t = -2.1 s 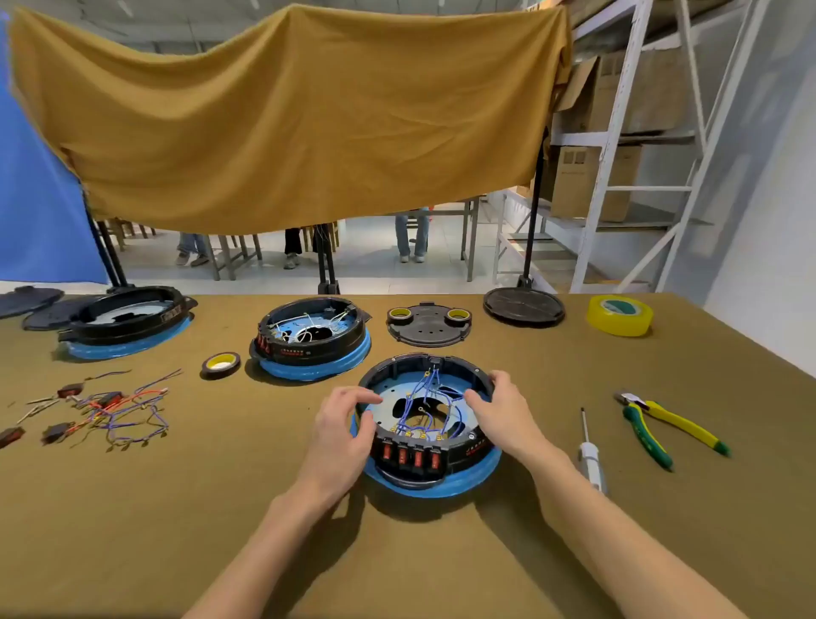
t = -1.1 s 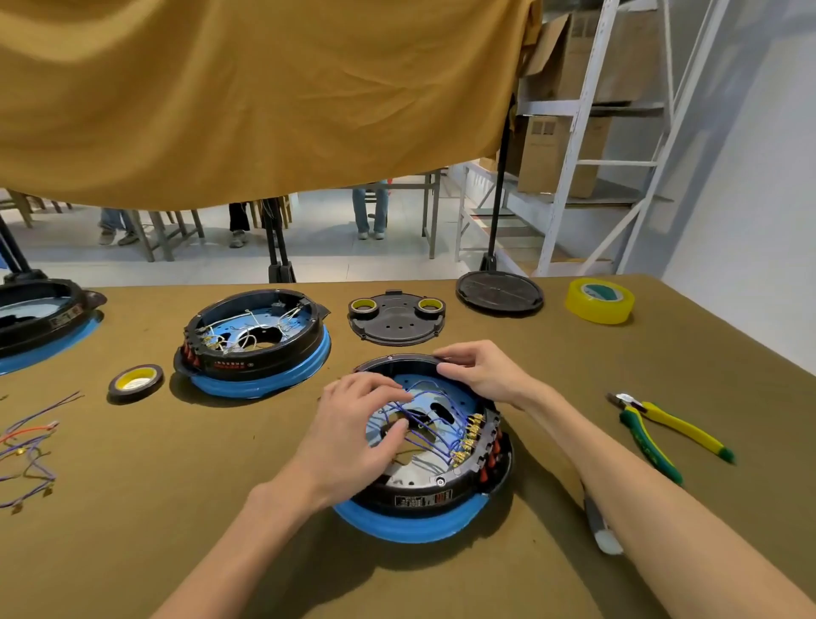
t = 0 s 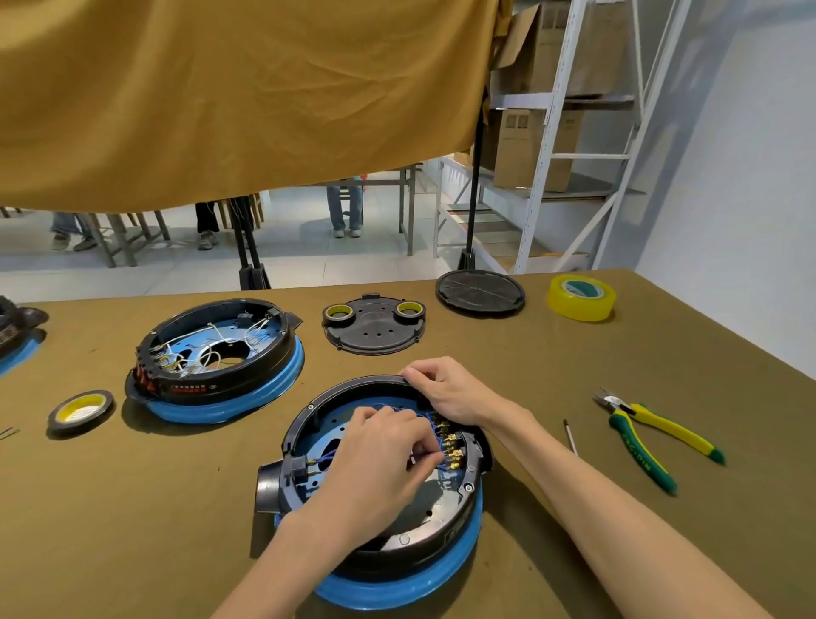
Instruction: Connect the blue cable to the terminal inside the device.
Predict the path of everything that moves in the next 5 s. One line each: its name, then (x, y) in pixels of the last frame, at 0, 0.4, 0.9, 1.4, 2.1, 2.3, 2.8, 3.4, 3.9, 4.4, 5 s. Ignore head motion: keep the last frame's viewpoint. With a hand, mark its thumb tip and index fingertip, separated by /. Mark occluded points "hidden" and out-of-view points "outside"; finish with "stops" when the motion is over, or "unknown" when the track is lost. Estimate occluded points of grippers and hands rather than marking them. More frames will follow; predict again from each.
round black and blue device with blue wiring: (380, 488) (388, 496) (398, 515) (404, 517) (406, 517) (401, 509) (404, 503) stops
left hand: (447, 447)/(436, 452) (404, 415)/(406, 407) (354, 410)/(351, 402) (349, 418)/(358, 393) (343, 426)/(350, 407) (333, 425)/(339, 389) (331, 428)/(347, 395) stops
right hand: (402, 364)/(403, 390) (394, 370)/(391, 386) (398, 399)/(418, 366) (402, 383)/(404, 378) (373, 414)/(390, 422) (363, 405)/(379, 416) (365, 402)/(384, 428) (367, 400)/(385, 427) stops

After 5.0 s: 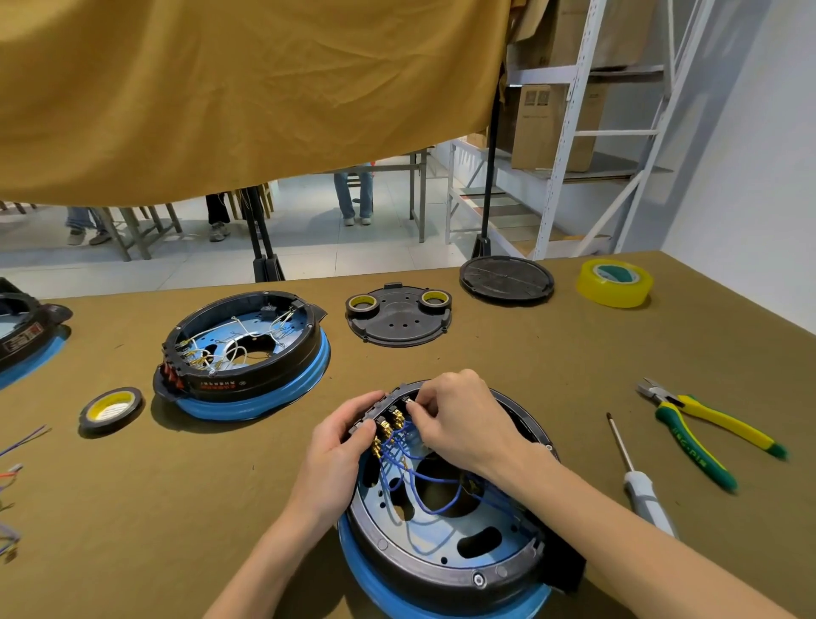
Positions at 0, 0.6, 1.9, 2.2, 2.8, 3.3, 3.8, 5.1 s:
right hand: (408, 396)/(419, 419) (407, 404)/(405, 400) (384, 404)/(395, 413) (384, 405)/(397, 413) (403, 418)/(403, 421) (408, 420)/(412, 429) (402, 420)/(409, 428) (383, 428)/(398, 444)

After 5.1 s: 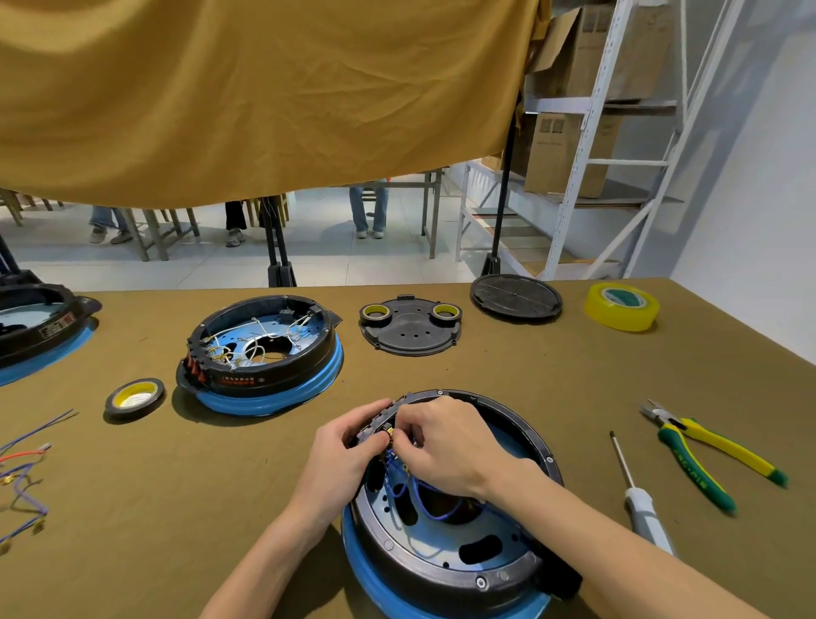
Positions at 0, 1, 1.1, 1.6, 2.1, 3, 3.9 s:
blue cable with brass terminals: hidden hidden hidden (395, 452) (509, 338) (523, 393) (555, 389)
left hand: (383, 433)/(388, 395) (369, 418)/(387, 396) (366, 418)/(386, 397) (364, 420)/(386, 399) (367, 418)/(392, 402) (365, 419)/(390, 404) (396, 422)/(409, 395)
right hand: (395, 428)/(408, 445) (390, 420)/(395, 431) (380, 445)/(392, 450) (382, 445)/(396, 456) (482, 312)/(484, 333) (518, 392)/(519, 388) (412, 413)/(423, 422)

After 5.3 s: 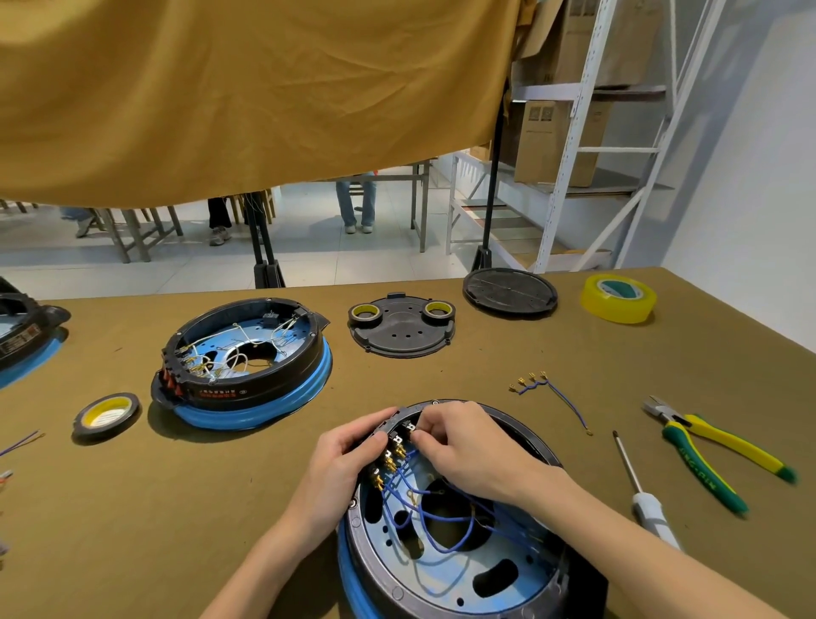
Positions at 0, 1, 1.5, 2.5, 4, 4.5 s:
right hand: (409, 429)/(417, 447) (409, 445)/(412, 441) (400, 449)/(412, 455) (401, 455)/(417, 461) (420, 438)/(445, 461) (422, 434)/(439, 461)

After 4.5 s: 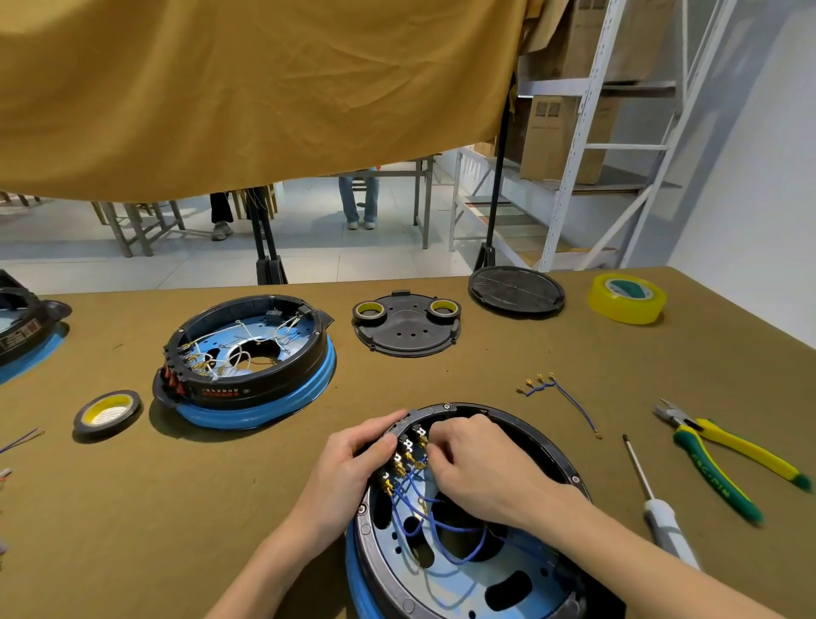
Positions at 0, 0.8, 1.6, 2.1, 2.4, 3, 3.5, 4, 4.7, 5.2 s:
round black and blue device with blue wiring: (469, 523) (468, 525) (473, 530) (476, 533) (477, 535) (477, 534) (482, 534) (482, 534) (482, 534) (481, 520)
blue cable with brass terminals: hidden hidden hidden hidden (442, 463) (446, 468) (482, 442) (489, 459) (490, 455) (525, 379)
left hand: (393, 435)/(408, 407) (393, 438)/(409, 412) (402, 438)/(415, 411) (402, 444)/(418, 415) (404, 445)/(419, 417) (406, 440)/(418, 413) (430, 421)/(431, 398) (469, 444)/(451, 411) (452, 430)/(453, 424) (403, 422)/(426, 401)
right hand: (429, 437)/(446, 465) (435, 443)/(454, 470) (440, 445)/(460, 473) (439, 449)/(454, 477) (443, 448)/(462, 475) (441, 444)/(457, 474) (452, 405)/(456, 432) (467, 419)/(466, 436) (471, 427)/(467, 436) (529, 368)/(521, 380)

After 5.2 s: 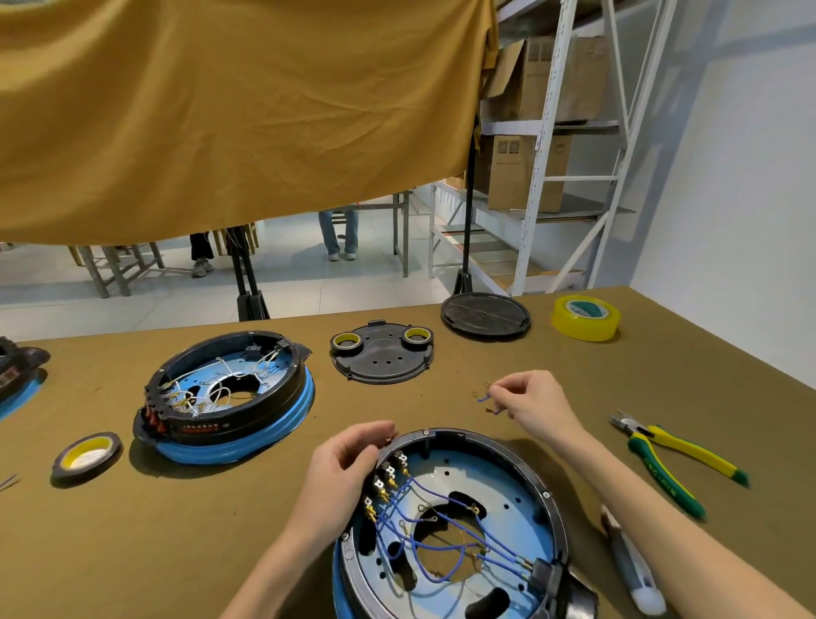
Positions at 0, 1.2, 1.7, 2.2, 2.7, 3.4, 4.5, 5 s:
round black and blue device with blue wiring: (450, 534) (453, 541) (454, 543) (454, 551) (452, 560) (455, 567) (454, 560) (453, 558)
blue cable with brass terminals: (490, 398) (521, 417) (521, 417) (521, 417) (521, 417) (521, 417) hidden hidden
blue cable with brass terminals: hidden hidden (397, 519) (397, 515) (394, 518) (397, 519) (458, 397) (499, 412)
left hand: (376, 445)/(396, 424) (376, 465)/(392, 438) (377, 489)/(382, 446) (372, 482)/(375, 439) (373, 482)/(372, 444) (375, 488)/(371, 447) (372, 482)/(380, 443) (370, 483)/(379, 443)
right hand: (492, 388)/(486, 399) (380, 491)/(388, 495) (385, 485)/(392, 493) (392, 481)/(400, 489) (392, 487)/(410, 502) (390, 490)/(398, 499) (450, 384)/(452, 393) (499, 386)/(495, 392)

